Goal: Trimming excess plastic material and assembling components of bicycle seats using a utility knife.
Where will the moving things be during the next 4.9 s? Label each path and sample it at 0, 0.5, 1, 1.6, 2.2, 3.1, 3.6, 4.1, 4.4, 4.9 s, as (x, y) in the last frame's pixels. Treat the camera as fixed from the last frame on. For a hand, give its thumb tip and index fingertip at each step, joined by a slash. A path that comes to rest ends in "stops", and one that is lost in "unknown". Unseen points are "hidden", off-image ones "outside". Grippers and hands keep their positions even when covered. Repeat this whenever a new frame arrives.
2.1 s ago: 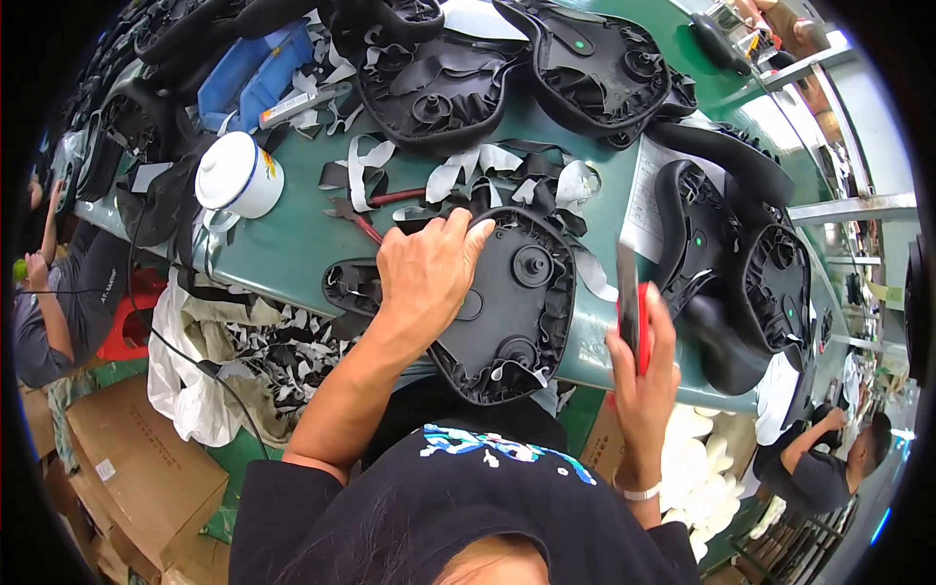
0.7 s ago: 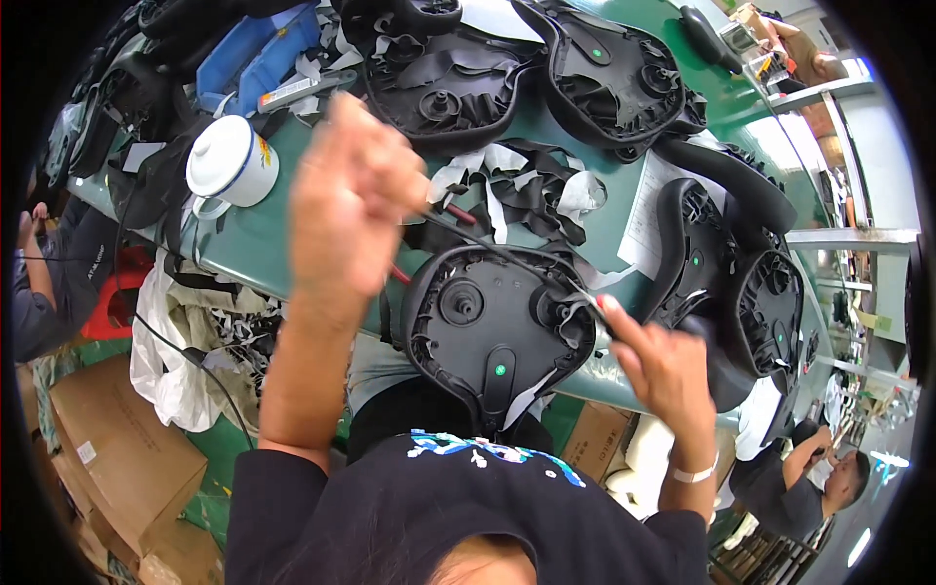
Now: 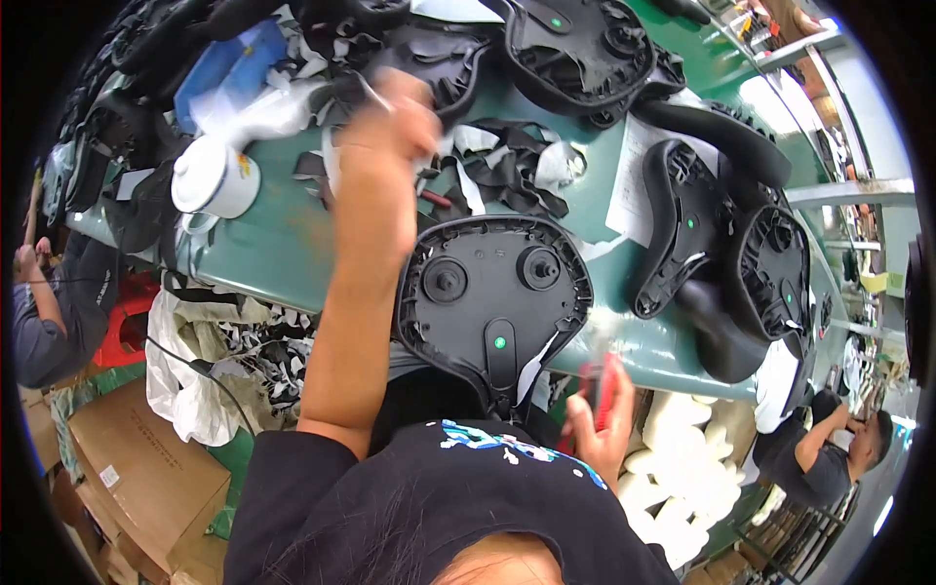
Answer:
red utility knife: (597, 388) (813, 85) outside outside (547, 341) (619, 312) (582, 233) (564, 321) (582, 250) (606, 208)
black bicycle seat with green sticker: (494, 307) (731, 31) outside outside outside hidden hidden hidden hidden hidden
black bicycle seat: (682, 9) (682, 9) (682, 9) outside (488, 219) (447, 271) (438, 273) (457, 264) (464, 241) (504, 261)
black and white strip of excess seat cover: hidden hidden hidden hidden hidden hidden hidden (455, 158) (528, 152) (491, 181)
left hand: (401, 95)/(421, 141) (600, 289)/(541, 258) (600, 263)/(580, 260) (599, 229)/(583, 231) (443, 189)/(447, 168) (408, 239)/(405, 218) (543, 266)/(535, 235) (409, 108)/(425, 133) (518, 161)/(502, 160) (412, 146)/(465, 175)
right hand: (568, 396)/(604, 353) (783, 74)/(793, 72) outside outside (536, 377)/(524, 317) (593, 332)/(631, 285) (558, 277)/(580, 209) (557, 350)/(580, 299) (577, 285)/(590, 232) (624, 230)/(595, 193)

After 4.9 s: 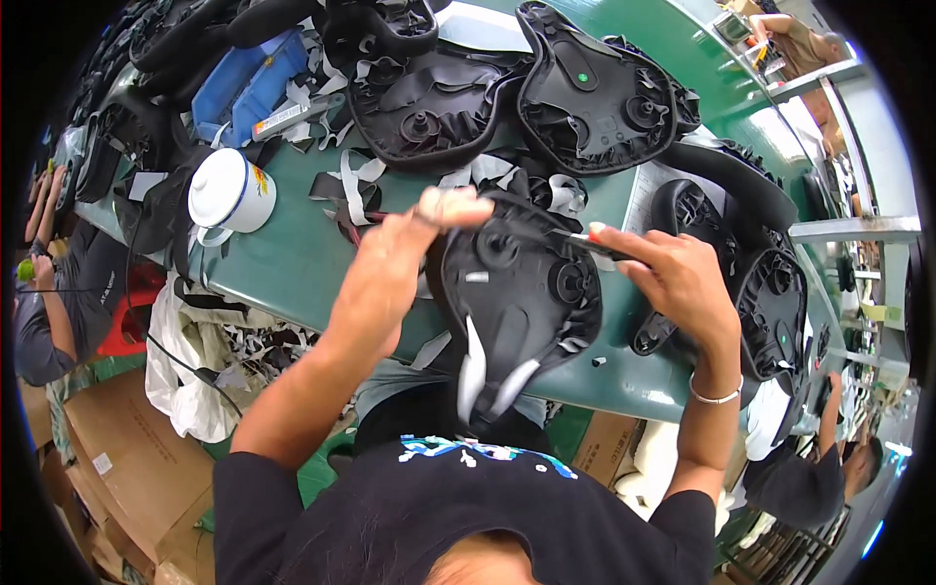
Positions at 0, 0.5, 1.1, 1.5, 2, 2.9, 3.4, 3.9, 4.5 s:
red utility knife: (611, 247) (611, 332) (594, 408) (614, 348) (716, 173) (601, 356) (609, 312) (591, 311) (594, 311)
black bicycle seat: (512, 300) (510, 313) (559, 333) (511, 339) outside outside hidden hidden hidden
black bicycle seat with green sticker: (594, 98) (594, 98) (594, 98) (594, 98) (594, 98) (489, 289) (475, 271) (454, 306) (460, 316)
black and white strip of excess seat cover: (505, 224) (492, 225) (581, 171) (500, 180) (429, 270) hidden hidden hidden hidden
left hand: (431, 188)/(479, 214) (416, 197)/(419, 187) (558, 43)/(555, 67) (482, 195)/(468, 179) outside/(509, 2) (437, 225)/(433, 202) (493, 200)/(489, 186) (418, 257)/(411, 238) (525, 282)/(513, 281)
right hand: (627, 269)/(601, 233) (624, 370)/(624, 316) (584, 429)/(609, 388) (577, 372)/(617, 336) (684, 161)/(692, 156) (566, 354)/(582, 338) (602, 337)/(587, 298) (560, 324)/(609, 279) (588, 331)/(596, 281)

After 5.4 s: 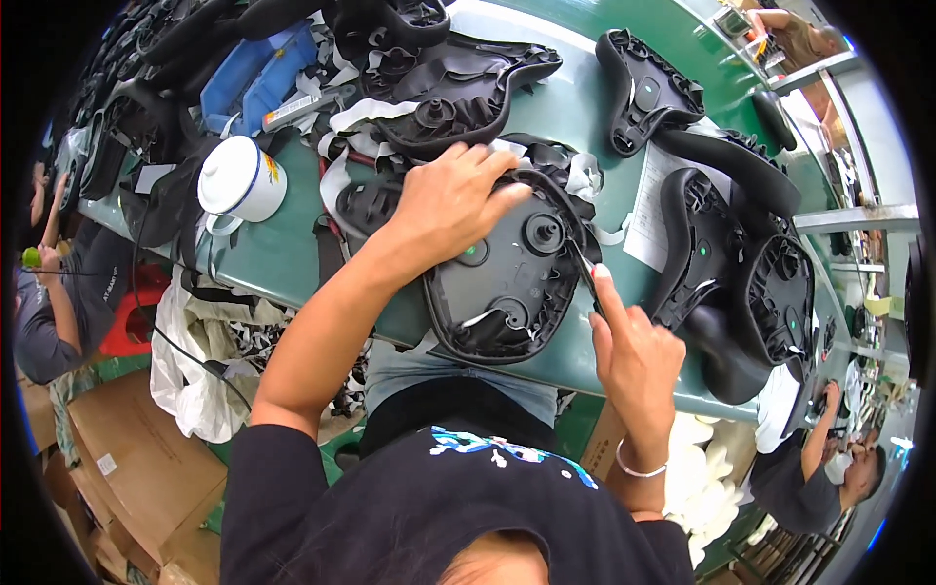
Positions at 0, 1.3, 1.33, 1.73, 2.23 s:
red utility knife: (594, 290) (624, 312) (623, 312) (601, 300) (635, 253)
black bicycle seat with green sticker: (490, 271) (495, 278) (496, 280) (501, 283) (535, 304)
black strip of excess seat cover: (544, 187) (575, 220) (576, 222) (579, 217) (525, 214)
left hand: (517, 186)/(503, 165) (557, 262)/(555, 247) (557, 263)/(555, 249) (567, 248)/(570, 245) (479, 212)/(469, 221)
right hand: (599, 321)/(601, 271) (624, 324)/(642, 283) (622, 324)/(639, 284) (603, 332)/(614, 283) (644, 275)/(627, 233)

